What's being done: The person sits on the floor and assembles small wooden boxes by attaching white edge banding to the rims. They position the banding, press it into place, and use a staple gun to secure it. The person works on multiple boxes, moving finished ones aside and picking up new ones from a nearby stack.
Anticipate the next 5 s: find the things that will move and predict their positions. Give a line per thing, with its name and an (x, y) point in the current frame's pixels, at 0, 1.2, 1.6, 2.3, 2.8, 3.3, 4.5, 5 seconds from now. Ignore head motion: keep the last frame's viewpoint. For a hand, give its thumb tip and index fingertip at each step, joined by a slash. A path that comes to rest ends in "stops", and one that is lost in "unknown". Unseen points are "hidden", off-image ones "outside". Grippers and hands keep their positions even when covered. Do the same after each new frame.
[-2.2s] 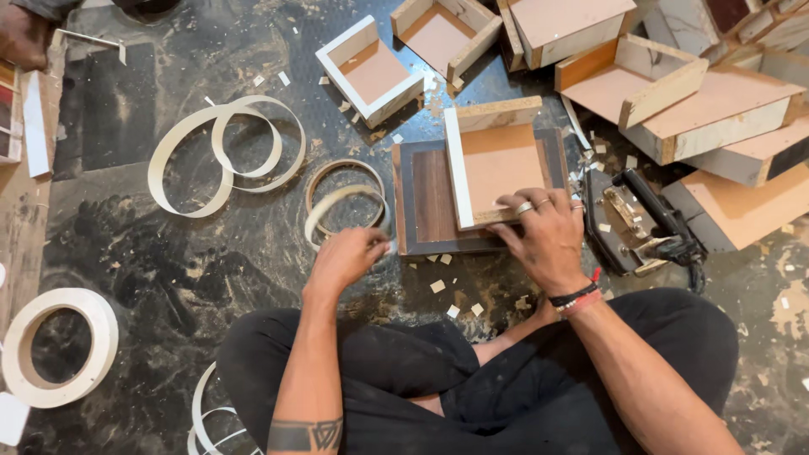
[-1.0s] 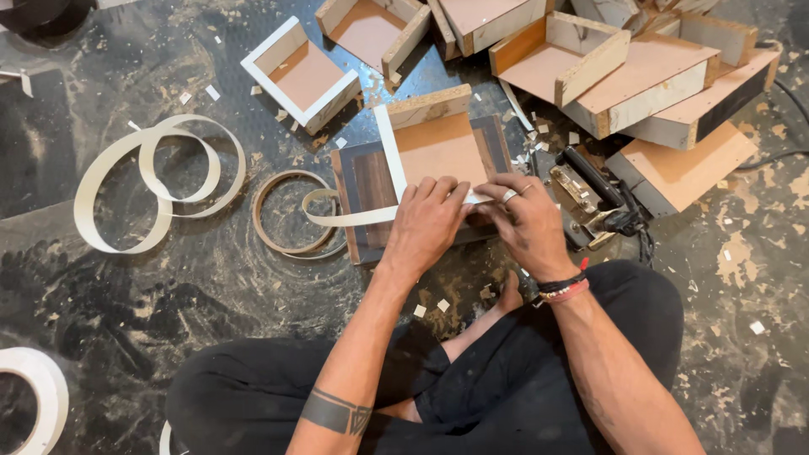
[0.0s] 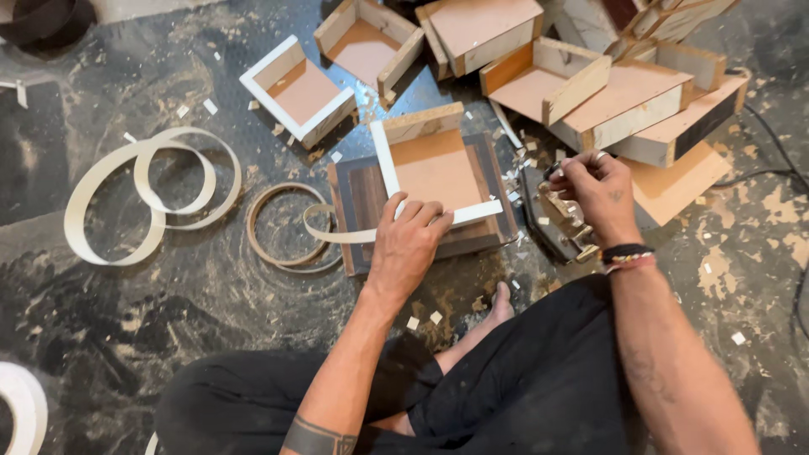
curled white edge banding strip: (329, 233) (334, 233) (334, 234) (319, 228) (330, 234) (323, 227) (313, 247) (293, 234)
metal clothes iron with black handle: (564, 215) (563, 190) (513, 207) (447, 231) (444, 230) (448, 228) (448, 227) (462, 222)
left hand: (435, 229)/(448, 215) (436, 228)/(449, 216) (437, 224)/(447, 221) (396, 228)/(394, 222) (413, 215)/(411, 200) (400, 225)/(402, 208) (392, 272)/(397, 252) (387, 260)/(386, 238)
right hand: (567, 160)/(562, 165) (554, 150)/(577, 140) (497, 157)/(517, 139) (432, 176)/(469, 170) (433, 177)/(470, 168) (430, 177)/(466, 172) (424, 179)/(455, 173) (442, 176)/(473, 170)

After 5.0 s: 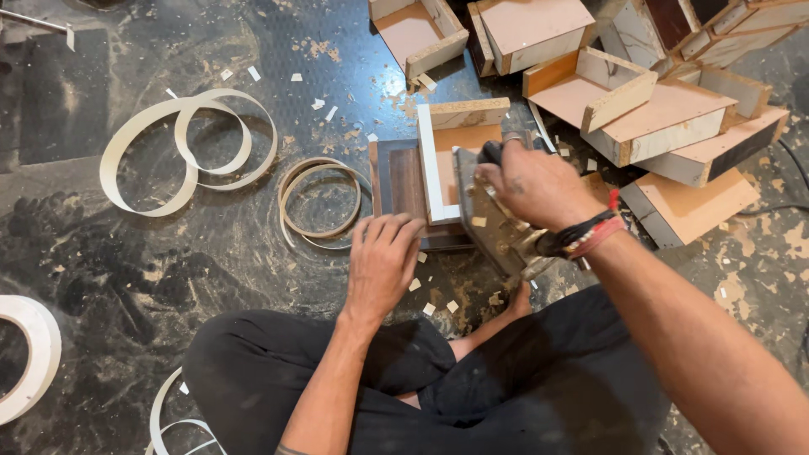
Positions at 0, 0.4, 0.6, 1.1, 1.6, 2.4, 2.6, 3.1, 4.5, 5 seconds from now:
small wooden box with white-banded rim: (463, 154) (469, 158) (472, 158) (469, 158) (465, 163) (472, 164) (480, 164) (485, 165) (478, 161) (469, 167)
metal clothes iron with black handle: (501, 212) (575, 206) (636, 220) (724, 311) (600, 226) (602, 218) stops
left hand: (417, 242)/(419, 220) (458, 224)/(457, 200) (456, 222)/(458, 201) (475, 224)/(477, 202) (461, 230)/(466, 211) (440, 234)/(422, 176) (429, 228)/(428, 203) (447, 231)/(428, 196) (445, 211)/(429, 185) (430, 214)/(416, 190)
right hand: (482, 166)/(512, 166) (568, 159)/(595, 158) (631, 183)/(657, 180) (693, 267)/(713, 257) (583, 187)/(608, 185) (455, 199)/(462, 146) (392, 226)/(399, 163) (402, 146)/(426, 100) (455, 181)/(459, 147) (511, 156)/(496, 146)

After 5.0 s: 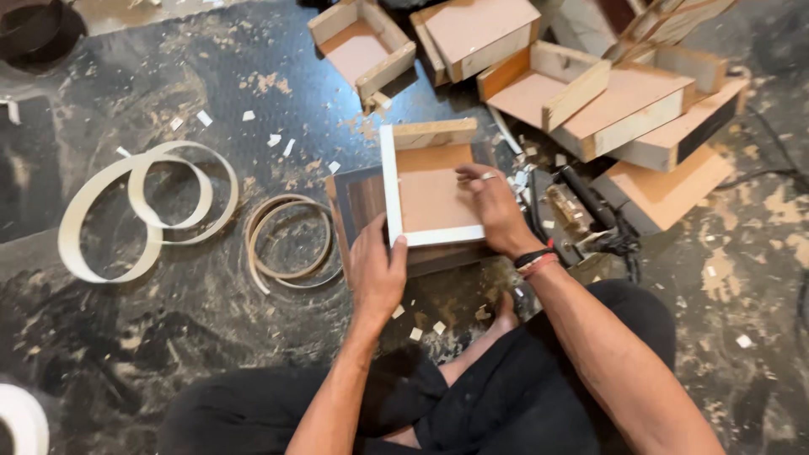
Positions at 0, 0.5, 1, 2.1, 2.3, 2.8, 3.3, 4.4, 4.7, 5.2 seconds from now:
small wooden box with white-banded rim: (432, 185) (433, 185) (437, 184) (437, 183) (434, 182) (437, 184) (418, 197) (426, 179) stops
curled white edge banding strip: (291, 246) (291, 246) (291, 246) (291, 246) (291, 246) (291, 246) (291, 246) (257, 219) (262, 189) (316, 228)
left hand: (400, 237)/(383, 214) (399, 240)/(382, 218) (402, 239)/(384, 218) (401, 236)/(386, 215) (399, 237)/(385, 217) (390, 231)/(380, 210) (370, 233)/(336, 204) (230, 242)/(221, 241) (246, 218)/(242, 191) (339, 242)/(337, 216)
right hand: (470, 170)/(455, 160) (499, 220)/(493, 222) (500, 227)/(496, 233) (495, 235)/(492, 242) (502, 227)/(493, 227) (484, 246)/(481, 246) (496, 170)/(506, 138) (505, 209)/(504, 214) (498, 216)/(501, 217) (479, 229)/(488, 213)

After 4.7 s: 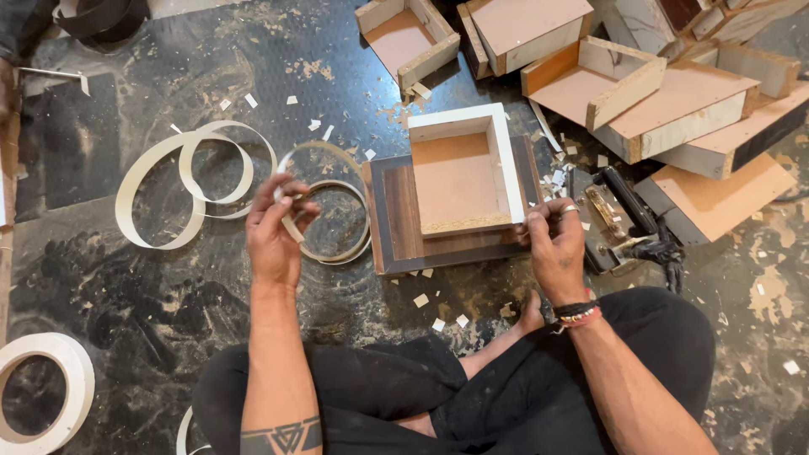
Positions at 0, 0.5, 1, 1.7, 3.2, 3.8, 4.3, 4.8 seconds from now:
small wooden box with white-banded rim: (463, 171) (463, 171) (464, 171) (462, 170) (452, 154) (451, 156) (448, 156) (444, 158)
curled white edge banding strip: (303, 171) (352, 213) (366, 222) (366, 227) (372, 224) (369, 223) (368, 222) (354, 228)
metal clothes iron with black handle: (616, 217) (616, 217) (616, 217) (616, 217) (609, 222) (604, 205) (537, 192) (483, 208)
left hand: (286, 198)/(285, 172) (372, 228)/(372, 202) (450, 252)/(447, 225) (449, 243)/(450, 219) (470, 219)/(476, 207) (467, 220)/(476, 208) (470, 216)/(478, 206) (427, 225)/(424, 217)
right hand: (535, 213)/(537, 215) (514, 225)/(525, 209) (507, 239)/(507, 225) (513, 229)/(514, 208) (599, 162)/(619, 140) (593, 164)/(622, 156) (516, 147)/(552, 138) (458, 165)/(493, 157)

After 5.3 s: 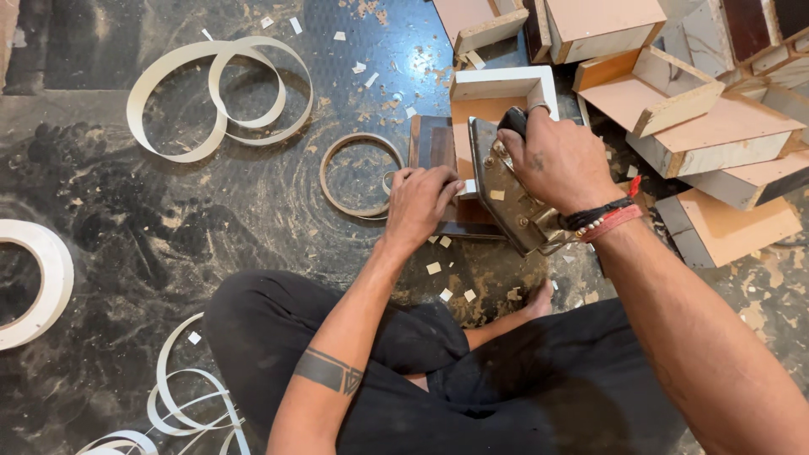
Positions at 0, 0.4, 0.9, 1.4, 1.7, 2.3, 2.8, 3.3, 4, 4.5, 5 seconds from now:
curled white edge banding strip: (388, 185) (387, 184) (386, 181) (385, 181) (386, 180) (385, 179) (352, 170) (359, 169) stops
metal clothes iron with black handle: (518, 185) (513, 184) (512, 183) (509, 183) (509, 183) (511, 184) (517, 185) (620, 198) (808, 315) (642, 235) (659, 226)
left hand: (463, 184)/(455, 184) (460, 183)/(456, 184) (457, 182)/(454, 175) (455, 182)/(452, 174) (458, 182)/(453, 178) (459, 181)/(458, 171) (426, 189)/(428, 167) (469, 191)/(468, 173) (465, 194)/(464, 175) (461, 199)/(461, 181) (456, 207)/(456, 190)
right hand: (501, 133)/(538, 136) (497, 133)/(531, 134) (495, 132)/(528, 133) (492, 131)/(525, 130) (496, 133)/(528, 126) (497, 135)/(531, 125) (499, 135)/(532, 133) (621, 144)/(647, 152) (799, 285)/outside (628, 195)/(646, 188) (476, 163)/(486, 131)

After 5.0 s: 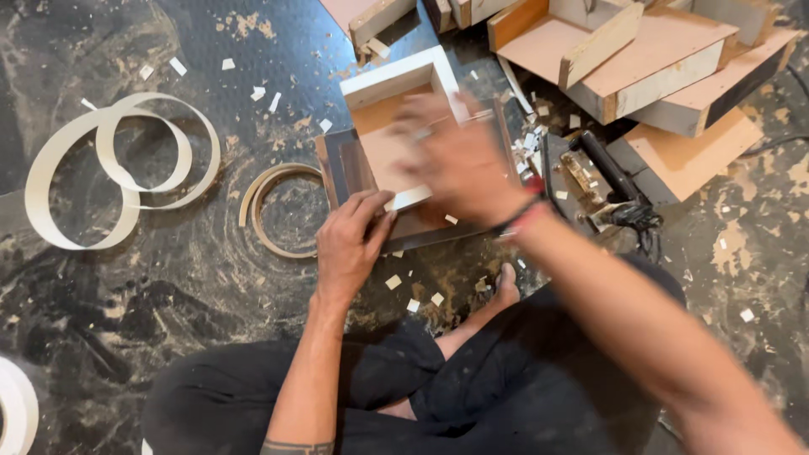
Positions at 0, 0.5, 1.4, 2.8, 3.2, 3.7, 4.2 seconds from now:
left hand: (391, 216)/(385, 198) (394, 212)/(389, 197) (405, 198)/(386, 159) (406, 214)/(392, 173) (409, 215)/(396, 177) (408, 214)/(400, 180) (406, 212)/(398, 188)
right hand: (393, 168)/(394, 130) (427, 148)/(432, 80) (412, 160)/(409, 105) (493, 173)/(486, 175) (489, 176)/(505, 176) (486, 176)/(496, 180) (477, 166)/(481, 165)

